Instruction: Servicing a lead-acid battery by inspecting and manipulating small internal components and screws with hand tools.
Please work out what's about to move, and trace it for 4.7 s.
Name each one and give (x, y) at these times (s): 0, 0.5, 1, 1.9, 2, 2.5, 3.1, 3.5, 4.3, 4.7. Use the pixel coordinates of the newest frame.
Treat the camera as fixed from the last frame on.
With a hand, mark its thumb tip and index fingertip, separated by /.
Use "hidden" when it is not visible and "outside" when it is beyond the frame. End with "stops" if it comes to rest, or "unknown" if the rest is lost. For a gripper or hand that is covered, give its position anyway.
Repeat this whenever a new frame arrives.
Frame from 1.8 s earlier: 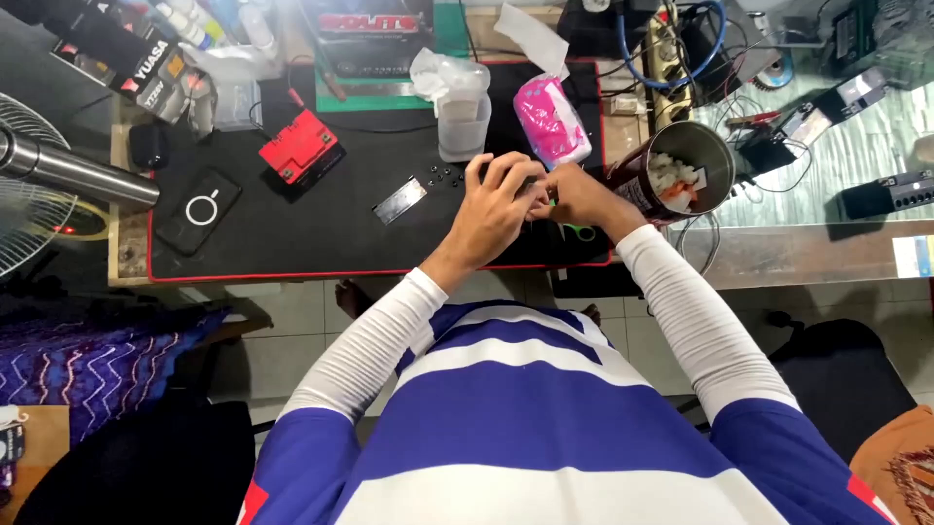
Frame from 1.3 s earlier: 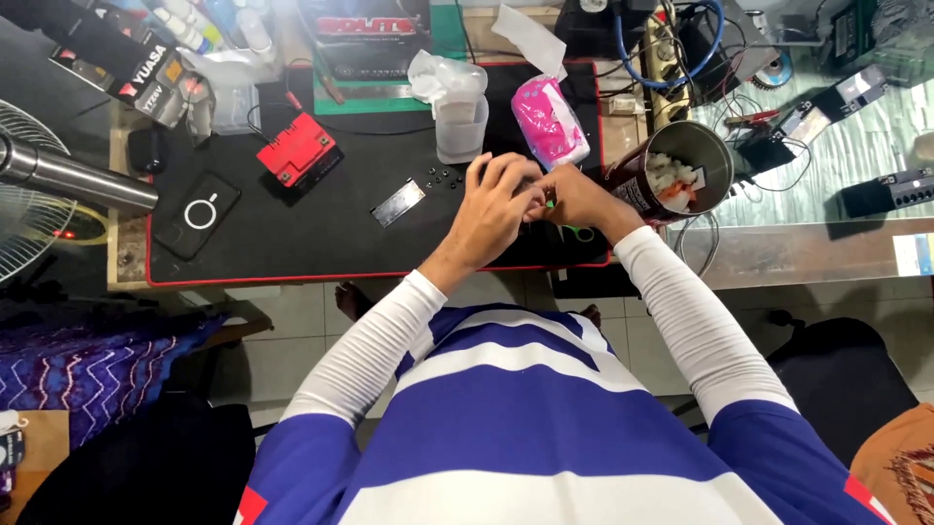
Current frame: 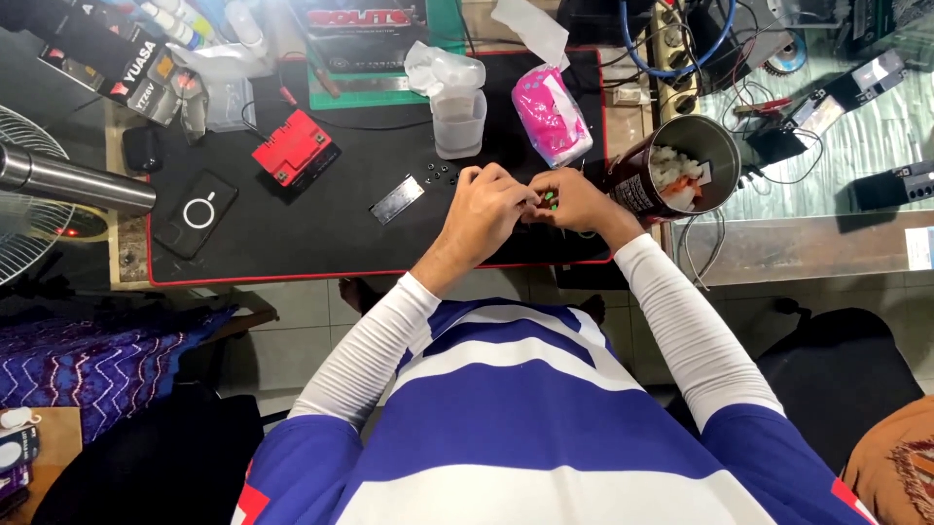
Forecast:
thin white syringe: hidden (526, 209) (561, 208) (721, 214) (727, 210) (724, 201) (708, 195) stops
left hand: (525, 202)/(529, 196) (515, 220)/(517, 212) (524, 219)/(521, 190) (713, 182)/(728, 197) (718, 175)/(733, 195) (730, 166)/(732, 184) (720, 178)/(729, 196) (716, 209)/(723, 191) (713, 198)/(726, 201) (719, 190)/(734, 196)
right hand: (519, 220)/(532, 213) (521, 220)/(511, 217) (571, 210)/(546, 206) (732, 217)/(711, 196) (737, 208)/(716, 193) (727, 202)/(714, 192) (711, 205)/(706, 206) (725, 193)/(697, 195) (694, 206)/(682, 211) (687, 208)/(683, 206)

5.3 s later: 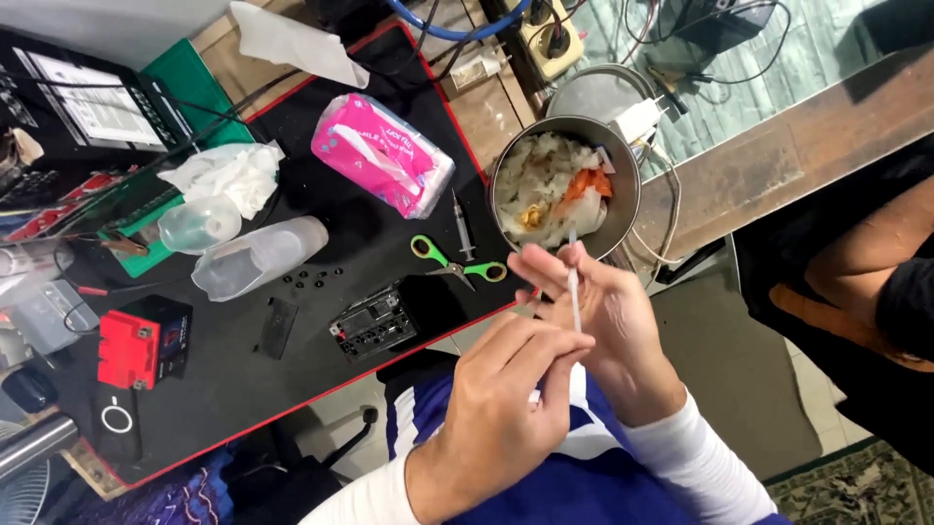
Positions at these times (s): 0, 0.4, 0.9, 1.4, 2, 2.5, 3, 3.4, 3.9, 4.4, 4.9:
thin white syringe: (574, 283) (558, 263) (565, 271) (568, 270) (583, 288) (588, 298) (524, 384) (401, 460) (366, 453) (372, 346) (368, 345)
left hand: (569, 342)/(586, 344) (541, 300)/(562, 301) (554, 306)/(570, 309) (557, 317)/(574, 322) (582, 338)/(594, 345) (580, 351)/(596, 356) (571, 444)/(568, 442) outside (374, 493)/(364, 480) (459, 439)/(454, 419) (427, 455)/(425, 430)
right hand: (574, 252)/(571, 260) (555, 259)/(550, 273) (565, 256)/(556, 279) (566, 254)/(511, 250) (579, 242)/(528, 216) (591, 258)/(536, 228) (536, 357)/(520, 390) (429, 418)/(436, 444) (370, 443)/(365, 428) (362, 349)/(356, 354) (360, 347)/(358, 353)

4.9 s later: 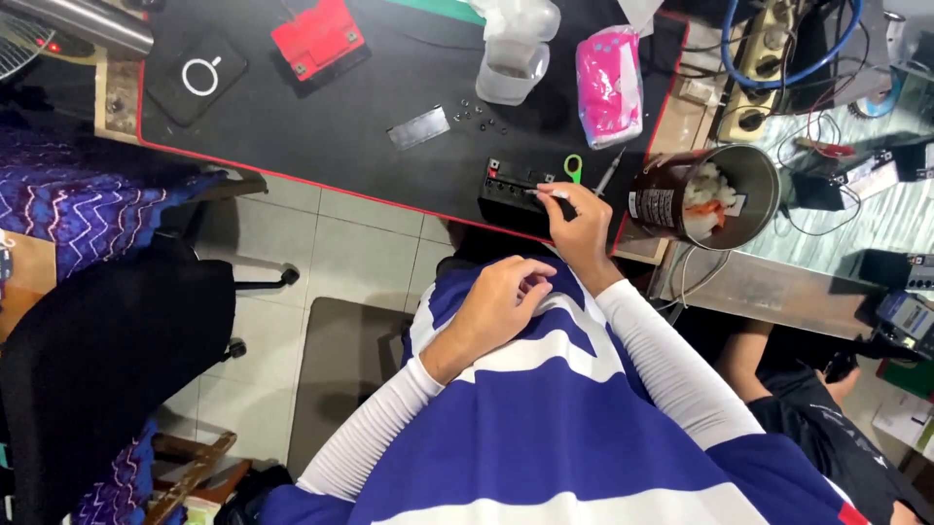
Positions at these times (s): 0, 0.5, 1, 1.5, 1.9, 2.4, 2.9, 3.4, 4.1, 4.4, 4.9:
thin white syringe: (550, 193) (529, 200) (526, 193) hidden hidden hidden hidden (531, 194) (533, 193) (528, 197) (529, 199)
left hand: (548, 285)/(552, 271) (539, 221)/(537, 212) (537, 194)/(535, 189) (532, 196)/(534, 189) (537, 200)/(537, 190) (545, 209)/(547, 196) (547, 212)/(549, 199) (521, 195)/(534, 178) (532, 194)/(529, 193) stops
right hand: (539, 190)/(540, 191) (526, 193)/(525, 194) (529, 191)/(524, 191) (546, 203)/(538, 175) (527, 184)/(525, 196) (520, 223)/(513, 210) (515, 215)/(520, 206) (553, 193)/(545, 178) (551, 191)/(544, 194) (545, 199)/(540, 202) (536, 202)/(538, 201)

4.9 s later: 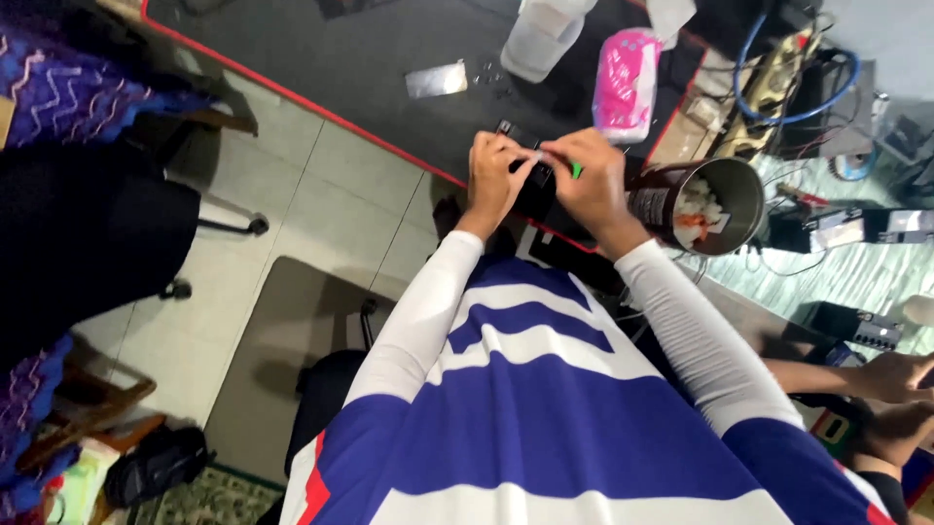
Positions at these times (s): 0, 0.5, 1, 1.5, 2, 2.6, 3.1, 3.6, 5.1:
right hand: (540, 150)/(543, 148) (551, 150)/(548, 152) (542, 147)/(541, 145) (560, 141)/(549, 138) (558, 149)/(546, 148) (556, 153)/(554, 156) (556, 150)/(547, 148) (565, 139)/(558, 149) (556, 144)/(558, 153)

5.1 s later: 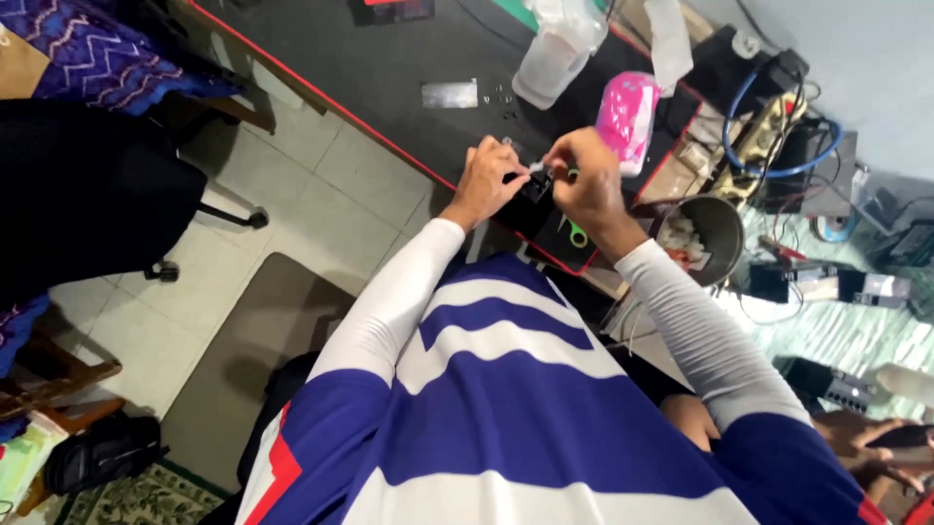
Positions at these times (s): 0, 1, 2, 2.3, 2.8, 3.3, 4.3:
thin white syringe: (536, 166) (535, 167) (534, 168) (534, 168) (533, 169) (535, 164) (665, 247)
left hand: (528, 178)/(524, 177) (530, 177)/(524, 177) (529, 178)/(525, 177) (529, 178)/(525, 177) (529, 180)/(526, 176) (528, 179)/(525, 176) (645, 216)/(639, 220)
right hand: (550, 157)/(551, 164) (543, 155)/(547, 158) (540, 158)/(548, 160) (532, 162)/(544, 159) (535, 154)/(543, 152) (567, 120)/(571, 113) (685, 273)/(655, 226)

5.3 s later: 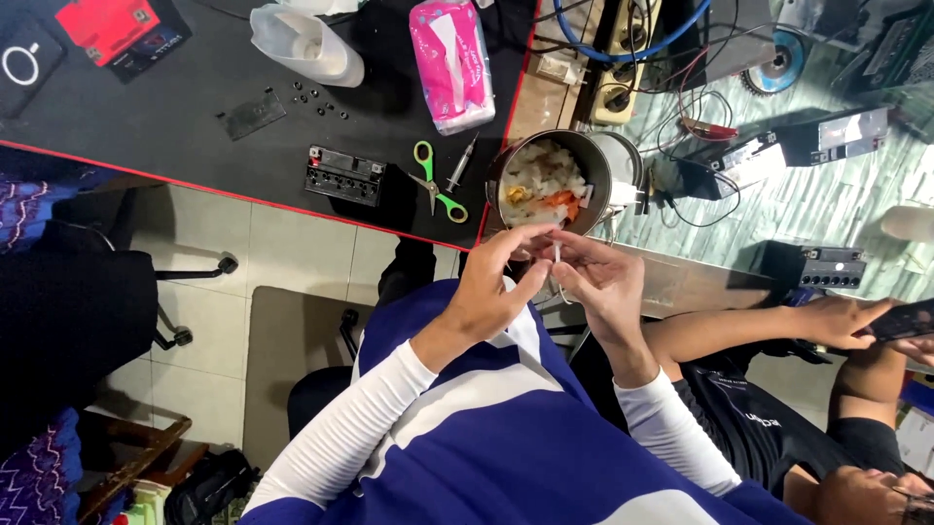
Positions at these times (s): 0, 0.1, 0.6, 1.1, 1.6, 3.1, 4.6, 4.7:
thin white syringe: (558, 252) (557, 251) (547, 248) (538, 232) hidden (331, 173) stops
left hand: (551, 265)/(557, 229) (551, 268)/(556, 230) (553, 273)/(544, 230) (542, 264)/(538, 225) (543, 247)/(552, 234) (383, 293)/(366, 276) (343, 232)/(319, 214) (344, 231)/(321, 213)
right hand: (550, 266)/(557, 233) (547, 267)/(554, 234) (536, 261)/(543, 235) (532, 245)/(536, 225) (546, 251)/(533, 230) (325, 177)/(318, 174) (326, 176)/(336, 169) (322, 179)/(333, 169)

